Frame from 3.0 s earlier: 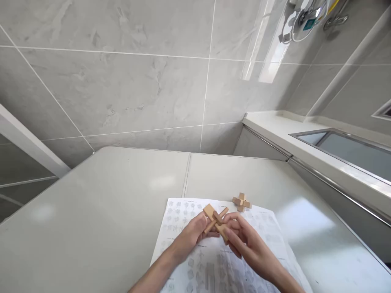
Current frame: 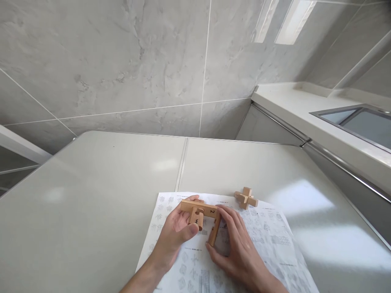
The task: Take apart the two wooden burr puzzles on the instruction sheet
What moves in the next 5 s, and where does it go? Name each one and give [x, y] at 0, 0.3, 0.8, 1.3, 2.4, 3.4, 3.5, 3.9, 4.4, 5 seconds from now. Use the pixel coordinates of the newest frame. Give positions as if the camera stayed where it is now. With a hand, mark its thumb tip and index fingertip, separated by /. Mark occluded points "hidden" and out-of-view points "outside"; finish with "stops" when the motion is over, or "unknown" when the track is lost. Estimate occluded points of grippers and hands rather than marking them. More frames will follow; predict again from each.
brown notched wooden slat: [214, 230] [215, 229] [212, 231] [205, 238] [208, 241] stops
brown notched wooden slat marked 1: [197, 218] [197, 218] [197, 218] [200, 220] [207, 224] [218, 243] stops
brown slotted wooden slat marked 2: [199, 209] [200, 208] [201, 210] [202, 211] [208, 214] [215, 218] [216, 217] [213, 217] [214, 216] [218, 214]
left hand: [196, 223]/[199, 197] [196, 220]/[201, 196] [196, 220]/[201, 198] [199, 226]/[203, 201] [214, 242]/[202, 200] [229, 275]/[207, 205] [229, 275]/[207, 205] [229, 271]/[207, 207] [230, 270]/[207, 210] [230, 268]/[206, 203]
right hand: [214, 239]/[215, 208] [213, 238]/[215, 209] [213, 235]/[214, 208] [207, 242]/[206, 213] [226, 224]/[222, 212] [226, 222]/[224, 224] [227, 222]/[224, 223] [226, 222]/[222, 223] [225, 221]/[222, 223] [229, 219]/[227, 220]

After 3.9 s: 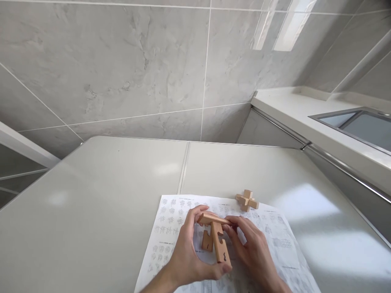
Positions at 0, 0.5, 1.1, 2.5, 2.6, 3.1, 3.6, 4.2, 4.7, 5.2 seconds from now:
brown notched wooden slat marked 1: [219, 242] [220, 242] [220, 241] [206, 234] [208, 232] [214, 232] [199, 220] [197, 226] [198, 231] [202, 238]
brown slotted wooden slat marked 2: [215, 219] [216, 217] [219, 215] [214, 220] [216, 219] [219, 219] [228, 210] [225, 218] [220, 226] [220, 225]
left hand: [230, 271]/[209, 209] [232, 270]/[209, 212] [231, 268]/[208, 206] [217, 228]/[221, 227] [217, 229]/[222, 227] [218, 231]/[221, 230] [206, 216]/[205, 226] [198, 213]/[193, 225] [197, 217]/[198, 216] [225, 266]/[223, 213]
right hand: [227, 223]/[224, 226] [227, 223]/[224, 225] [231, 221]/[228, 222] [226, 232]/[213, 212] [227, 233]/[214, 213] [230, 233]/[217, 216] [233, 217]/[227, 216] [228, 221]/[238, 238] [222, 231]/[232, 252] [225, 227]/[233, 242]

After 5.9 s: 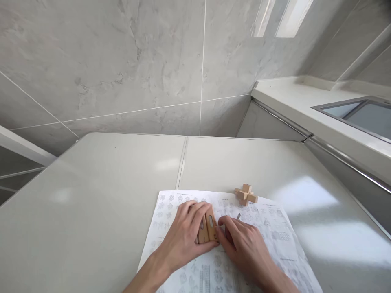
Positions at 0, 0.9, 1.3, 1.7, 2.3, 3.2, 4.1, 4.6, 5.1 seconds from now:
brown notched wooden slat: [203, 229] [171, 197] [167, 196] stops
brown notched wooden slat marked 1: [198, 234] [166, 202] [160, 202] stops
brown slotted wooden slat marked 2: [211, 223] [175, 191] stops
pale notched wooden block: [246, 195] [246, 195] [246, 195] [246, 195] [246, 195] [213, 237] [216, 235] [216, 244] [212, 254]
pale notched wooden block marked G: [247, 192] [247, 192] [247, 192] [247, 192] [247, 192] [215, 233] [213, 227] [211, 238] [211, 243]
pale notched wooden block: [247, 196] [247, 196] [247, 196] [247, 196] [247, 196] [215, 235] [217, 229] [219, 240] [214, 251]
left hand: [217, 244]/[213, 207] [182, 197]/[172, 182] [213, 239]/[217, 225] [217, 245]/[217, 242] [217, 239]/[218, 240] [230, 274]/[224, 226] [231, 265]/[221, 214] [232, 280]/[224, 226] outside/[222, 241]
right hand: [221, 226]/[221, 233] [223, 226]/[218, 226] [225, 215]/[223, 218] [224, 215]/[224, 220] [235, 207]/[238, 188] [229, 237]/[222, 236] [217, 241]/[218, 243] [224, 236]/[222, 249] [213, 261]/[218, 261]

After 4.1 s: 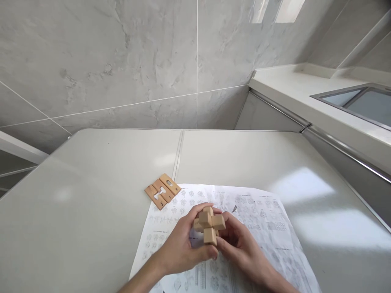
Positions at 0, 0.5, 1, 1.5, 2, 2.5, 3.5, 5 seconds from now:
pale notched wooden block: [210, 228] [210, 237] [206, 248] [210, 233] [210, 231] [203, 218] [196, 205] [199, 217]
pale notched wooden block marked G: [207, 221] [204, 232] [206, 237] [211, 226] [212, 225] [216, 209] [211, 224] [206, 212]
pale notched wooden block: [211, 222] [213, 233] [210, 244] [210, 230] [209, 227] [213, 212] [213, 228] [214, 227]
left hand: [224, 257]/[216, 207] [225, 271]/[218, 219] [230, 287]/[216, 233] [224, 259]/[213, 214] [224, 254]/[212, 216] [207, 223]/[204, 199] [199, 218]/[208, 214] [201, 233]/[196, 226]
right hand: [211, 234]/[212, 235] [218, 228]/[216, 242] [207, 254]/[212, 253] [216, 233]/[213, 228] [218, 229]/[212, 226] [222, 216]/[217, 214] [216, 236]/[210, 237] [222, 223]/[224, 226]

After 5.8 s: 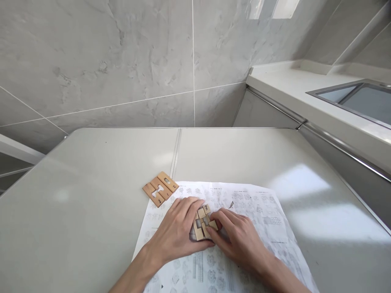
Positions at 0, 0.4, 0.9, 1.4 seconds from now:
pale notched wooden block: [198, 228] [194, 226] [132, 221] [139, 219]
pale notched wooden block marked G: [203, 223] [201, 224] [139, 215] [144, 213]
pale notched wooden block: [210, 219] [207, 221] [145, 209] [150, 208]
left hand: [210, 240]/[208, 205] [211, 235]/[206, 213] [151, 216]/[137, 206] [156, 214]/[141, 203]

